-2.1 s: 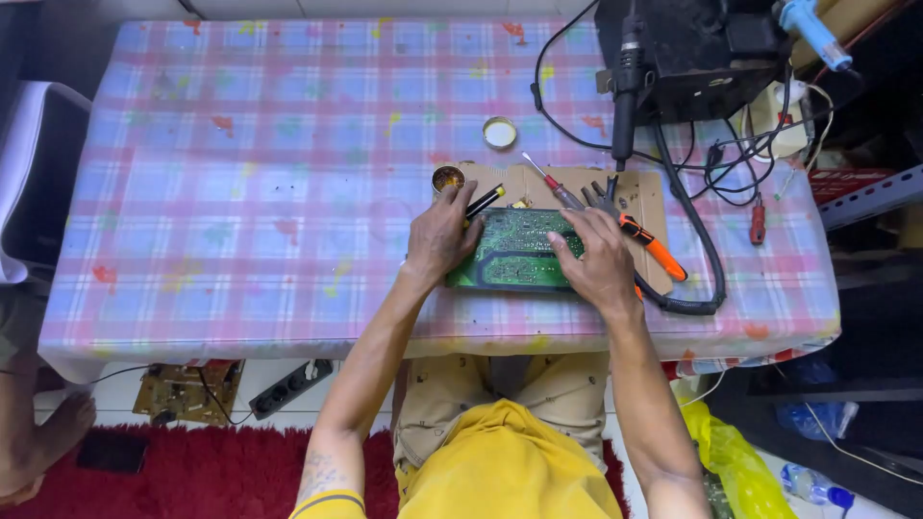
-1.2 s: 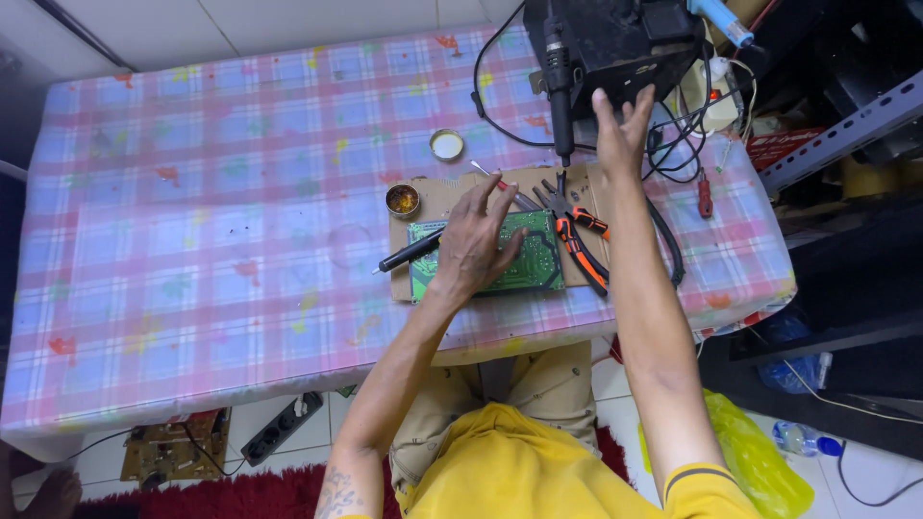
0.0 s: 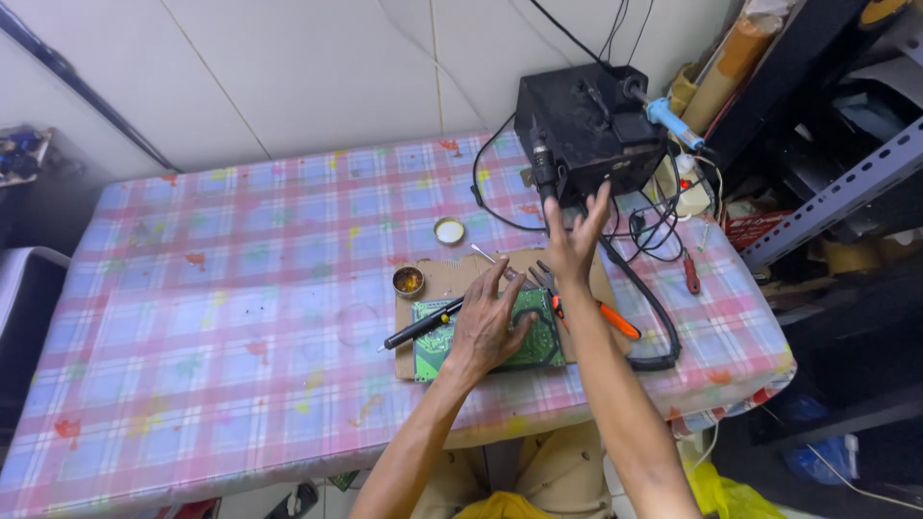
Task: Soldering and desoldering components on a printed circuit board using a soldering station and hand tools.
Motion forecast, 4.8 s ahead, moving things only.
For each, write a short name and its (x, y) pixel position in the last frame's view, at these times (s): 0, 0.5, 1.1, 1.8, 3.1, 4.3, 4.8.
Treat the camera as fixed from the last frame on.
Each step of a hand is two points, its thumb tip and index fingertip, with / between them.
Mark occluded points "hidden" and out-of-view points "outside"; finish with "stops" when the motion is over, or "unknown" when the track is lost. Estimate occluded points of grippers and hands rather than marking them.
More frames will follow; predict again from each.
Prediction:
black and yellow desoldering pump: (428, 323) (428, 323) (440, 315) (399, 323) (379, 339) (378, 325) (378, 325)
clear-handled screwdriver with red collar: (505, 270) (505, 270) (505, 270) (504, 271) (461, 263) (425, 263) (426, 265)
left hand: (532, 312)/(523, 275) (489, 314)/(498, 276) (443, 325)/(433, 299) (395, 339)/(388, 315) (385, 360)/(376, 328) (434, 343)/(407, 320) (439, 347)/(410, 323)
right hand: (546, 205)/(604, 183) (505, 286)/(523, 249) (521, 284)/(523, 275) (519, 283)/(519, 278) (469, 296)/(459, 255) (426, 264)/(428, 247) (424, 260)/(431, 245)

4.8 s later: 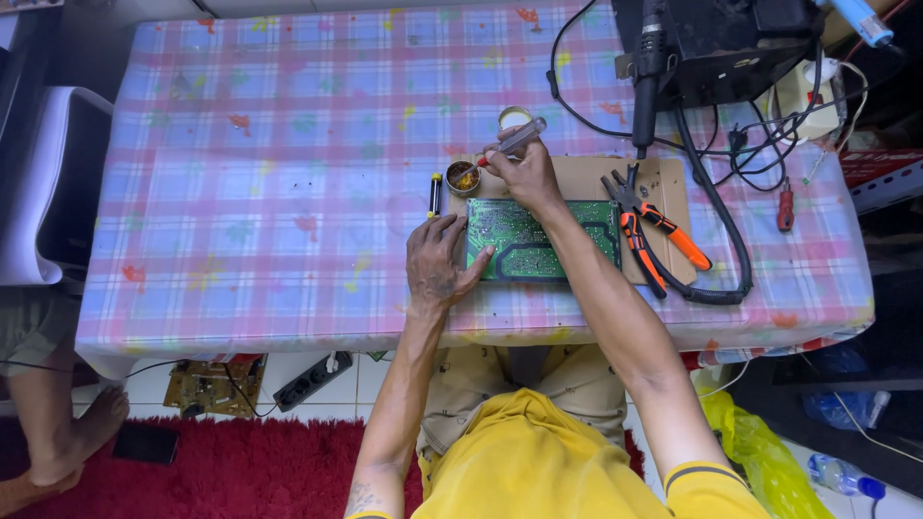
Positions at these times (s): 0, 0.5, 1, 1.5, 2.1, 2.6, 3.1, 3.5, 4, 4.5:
clear-handled screwdriver with red collar: (489, 157) (483, 158) (481, 158) (556, 174) (598, 223) (599, 222) (596, 224) (593, 229) (589, 229) (564, 223)
left hand: (494, 248)/(466, 219) (493, 246)/(467, 220) (493, 248)/(465, 221) (495, 251)/(472, 224) (504, 263)/(488, 239) (507, 264)/(490, 243) (532, 279)/(523, 257) stops
right hand: (488, 151)/(497, 134) (484, 158)/(488, 136) (479, 153)/(490, 137) (565, 169)/(577, 157) (603, 225)/(621, 213) (603, 224)/(624, 213) (599, 230)/(615, 222) (596, 236)/(608, 228) (594, 235)/(610, 226) (567, 230)/(583, 221)

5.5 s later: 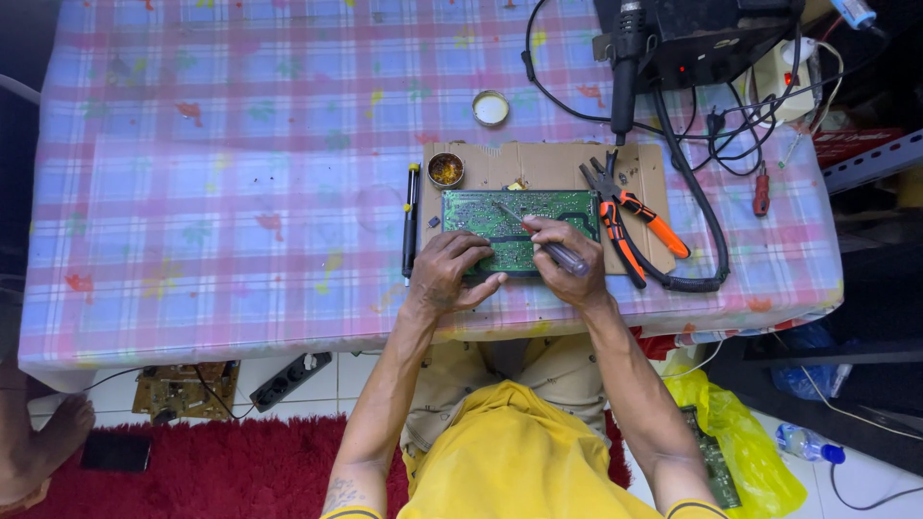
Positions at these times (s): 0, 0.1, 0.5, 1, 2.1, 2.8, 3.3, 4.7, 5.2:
clear-handled screwdriver with red collar: (532, 228) (528, 227) (532, 230) (526, 234) (586, 226) (572, 242) (571, 240) (473, 158) (486, 158)
right hand: (532, 244)/(529, 244) (528, 240)/(525, 240) (536, 248)/(532, 248) (527, 251)/(522, 248) (589, 237)/(603, 232) (572, 257)/(566, 257) (573, 260)/(566, 261) (471, 161)/(474, 146) (492, 150)/(498, 136)

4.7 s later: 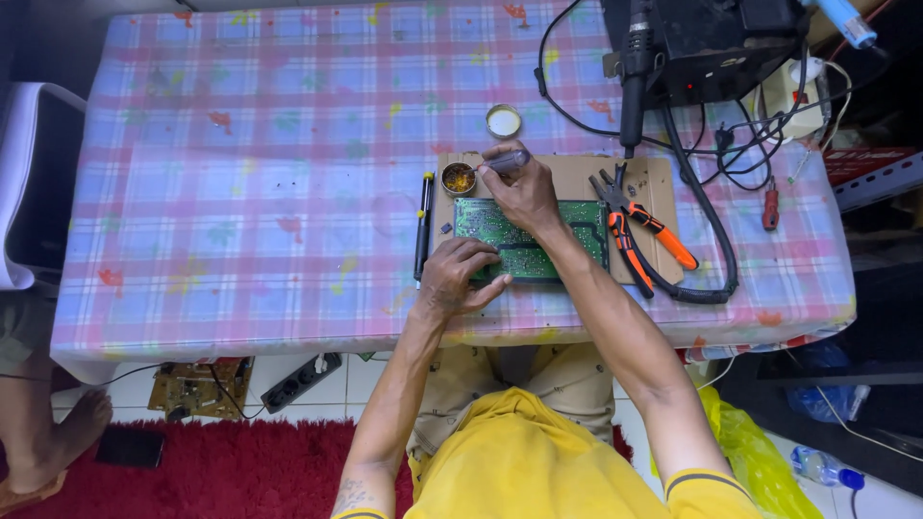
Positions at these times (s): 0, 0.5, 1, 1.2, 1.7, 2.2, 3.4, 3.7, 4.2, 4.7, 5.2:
clear-handled screwdriver with red collar: (485, 167) (497, 167) (592, 195) (611, 224) (603, 231) (588, 245) (583, 250) (586, 249) (588, 247) (558, 250) (505, 236)
left hand: (509, 274)/(499, 263) (510, 275)/(501, 263) (509, 278)/(500, 265) (511, 278)/(503, 265) (509, 276)/(501, 265) (510, 276)/(501, 265) (507, 297)/(484, 291) (507, 297)/(484, 291) (507, 294)/(485, 290) (502, 314)/(476, 300) (503, 316)/(479, 299)
right hand: (483, 170)/(486, 156) (503, 160)/(509, 147) (594, 199)/(609, 187) (615, 231)/(627, 223) (602, 240)/(612, 236) (585, 266)/(580, 265) (580, 272)/(573, 273) (584, 270)/(578, 271) (583, 265)/(580, 268) (546, 275)/(542, 273) (504, 259)/(484, 256)

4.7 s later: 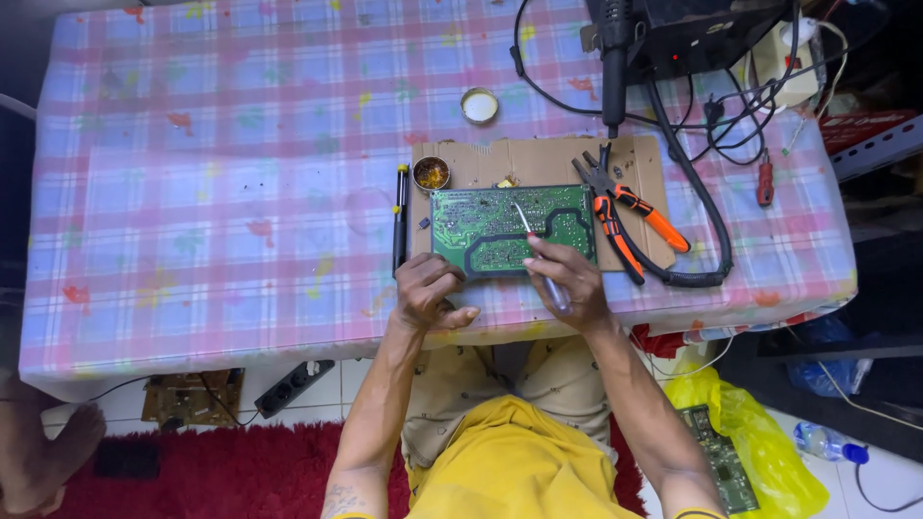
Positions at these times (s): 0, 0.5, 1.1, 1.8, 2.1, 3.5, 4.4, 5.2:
clear-handled screwdriver with red collar: (532, 241) (475, 230) (471, 282) stops
orange and black pliers: (614, 202) (614, 202) (618, 193) (631, 215) (645, 267) (630, 233) stops
black hot air gun with hose: (614, 58) (614, 58) (614, 58) (612, 40) (609, 25) (623, 101) (576, 129) (554, 140)
left hand: (481, 310)/(455, 297) (481, 313)/(457, 296) (516, 251)/(493, 238) (598, 116)/(623, 113) (592, 93)/(623, 106) (656, 115)/(644, 77) (617, 169)/(605, 95) (598, 93)/(591, 132)
right hand: (526, 266)/(522, 265) (481, 252)/(460, 250) (595, 189)/(603, 164) (625, 242)/(652, 200) (637, 298)/(666, 259) (695, 183)/(737, 123) (714, 98)/(683, 78) (651, 74)/(628, 66)

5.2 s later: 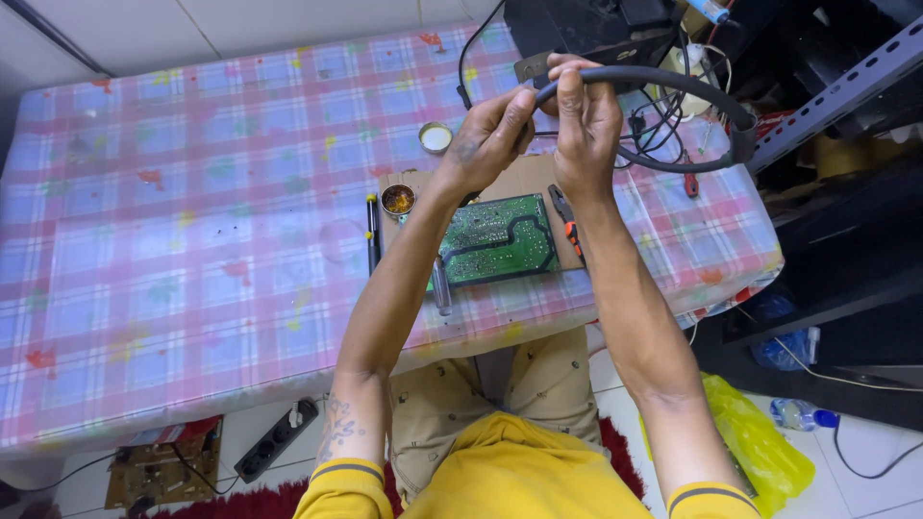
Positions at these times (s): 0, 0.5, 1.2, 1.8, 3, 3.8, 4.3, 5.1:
clear-handled screwdriver with red collar: (438, 267) (438, 267) (438, 267) (438, 267) (438, 267) (438, 267) (445, 240) (510, 217)
black hot air gun with hose: (502, 140) (492, 145) (464, 139) (474, 147) (475, 137) (480, 136) (478, 135) (456, 144)
left hand: (532, 97)/(532, 133) (506, 79)/(531, 111) (459, 81)/(485, 113) (473, 93)/(501, 123) (468, 81)/(491, 110) (479, 76)/(502, 101) (477, 80)/(501, 104) (448, 86)/(474, 116)
right hand: (570, 78)/(553, 76) (552, 182)/(552, 166) (540, 237)/(540, 234) (542, 245)/(545, 261) (540, 264)/(542, 261) (434, 324)/(448, 285) (435, 294)/(444, 271) (535, 269)/(519, 244)

